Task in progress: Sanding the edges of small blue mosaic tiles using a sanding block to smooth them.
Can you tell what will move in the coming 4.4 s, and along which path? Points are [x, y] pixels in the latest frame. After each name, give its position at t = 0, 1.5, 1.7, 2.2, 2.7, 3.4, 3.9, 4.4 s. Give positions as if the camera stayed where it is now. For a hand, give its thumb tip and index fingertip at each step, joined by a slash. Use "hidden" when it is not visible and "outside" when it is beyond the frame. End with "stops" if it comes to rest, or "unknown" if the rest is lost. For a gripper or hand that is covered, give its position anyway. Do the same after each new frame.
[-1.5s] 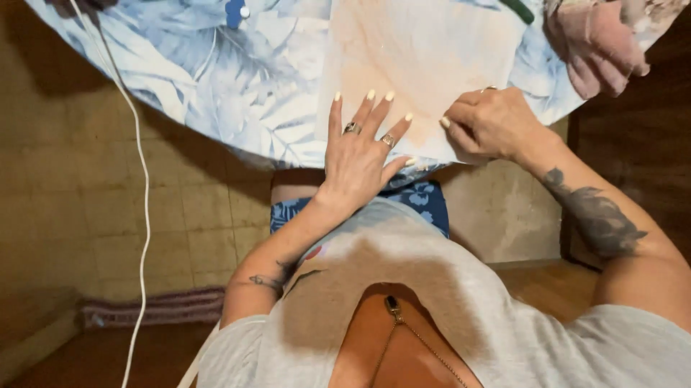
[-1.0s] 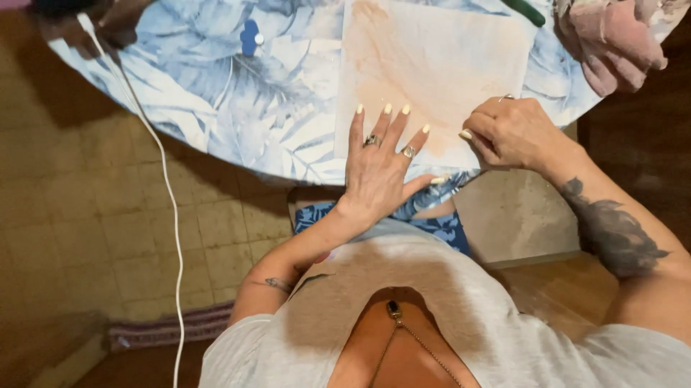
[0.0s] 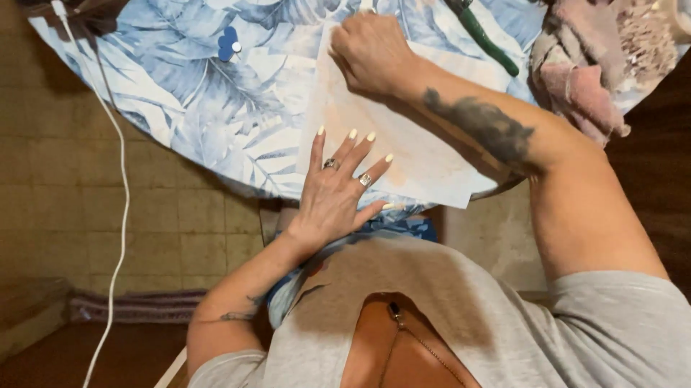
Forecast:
small blue mosaic tile: hidden hidden hidden [399, 147] [395, 156] [393, 157] stops
left hand: [388, 203]/[389, 162] [381, 204]/[382, 161] [384, 207]/[384, 164] [374, 160]/[398, 130] [383, 167]/[396, 143] [380, 168]/[382, 159] [387, 167]/[385, 167] [386, 164]/[386, 153]
right hand: [334, 52]/[348, 49] [374, 92]/[388, 108] [448, 149]/[458, 150] [409, 136]/[399, 165] [401, 141]/[400, 171] [405, 133]/[406, 161] [399, 132]/[402, 162] [401, 134]/[397, 160]

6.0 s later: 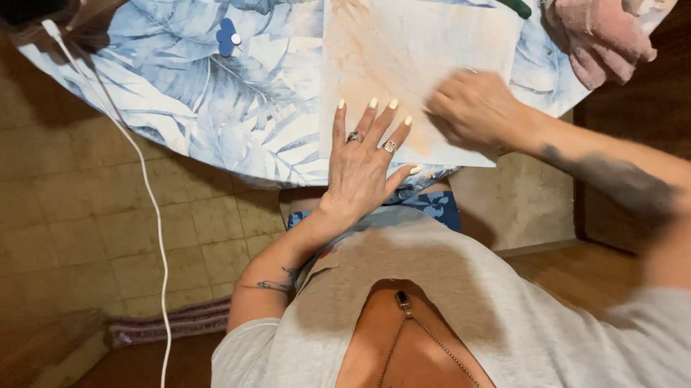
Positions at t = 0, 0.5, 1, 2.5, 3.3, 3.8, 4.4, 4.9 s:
small blue mosaic tile: hidden hidden hidden hidden [453, 128] [438, 121] hidden hidden
left hand: [415, 166]/[408, 125] [419, 168]/[410, 121] [418, 170]/[410, 122] [426, 185]/[418, 141] [446, 135]/[441, 128] [431, 128]/[418, 133] [424, 135]/[415, 115] [421, 165]/[411, 120]
right hand: [424, 108]/[440, 107] [442, 117]/[463, 121] [363, 51]/[387, 59] unknown

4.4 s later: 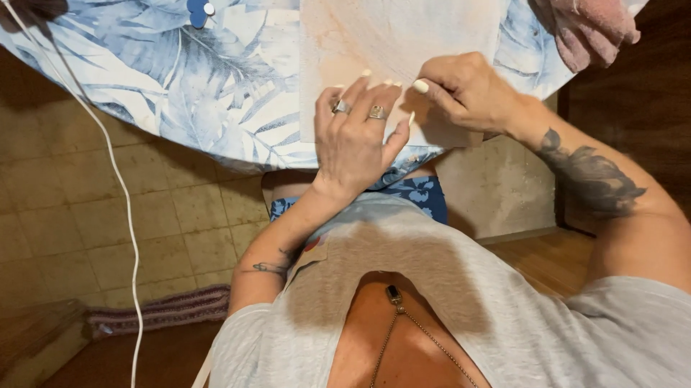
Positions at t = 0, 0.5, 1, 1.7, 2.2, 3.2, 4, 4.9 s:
left hand: [407, 116]/[399, 94] [405, 148]/[396, 102] [407, 150]/[395, 102] [411, 128]/[397, 81] [407, 117]/[416, 74] [381, 130]/[382, 98] [416, 117]/[424, 86] [395, 142]/[388, 103]
right hand: [421, 85]/[431, 100] [328, 52]/[348, 47] [402, 61]/[419, 60] [437, 72]/[460, 87] [422, 82]/[412, 109] unknown

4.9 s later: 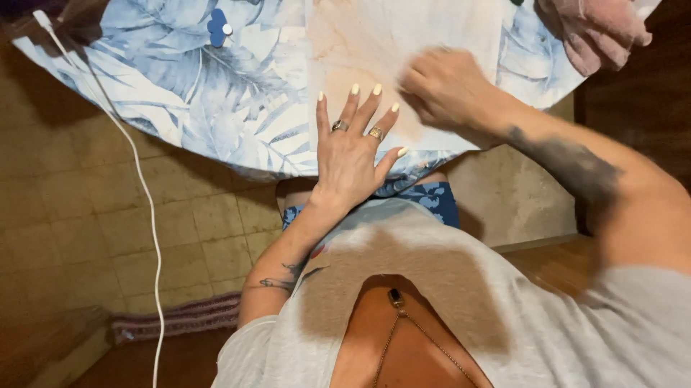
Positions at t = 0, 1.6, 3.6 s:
right hand: [399, 86]/[419, 89] [358, 35]/[372, 45] unknown

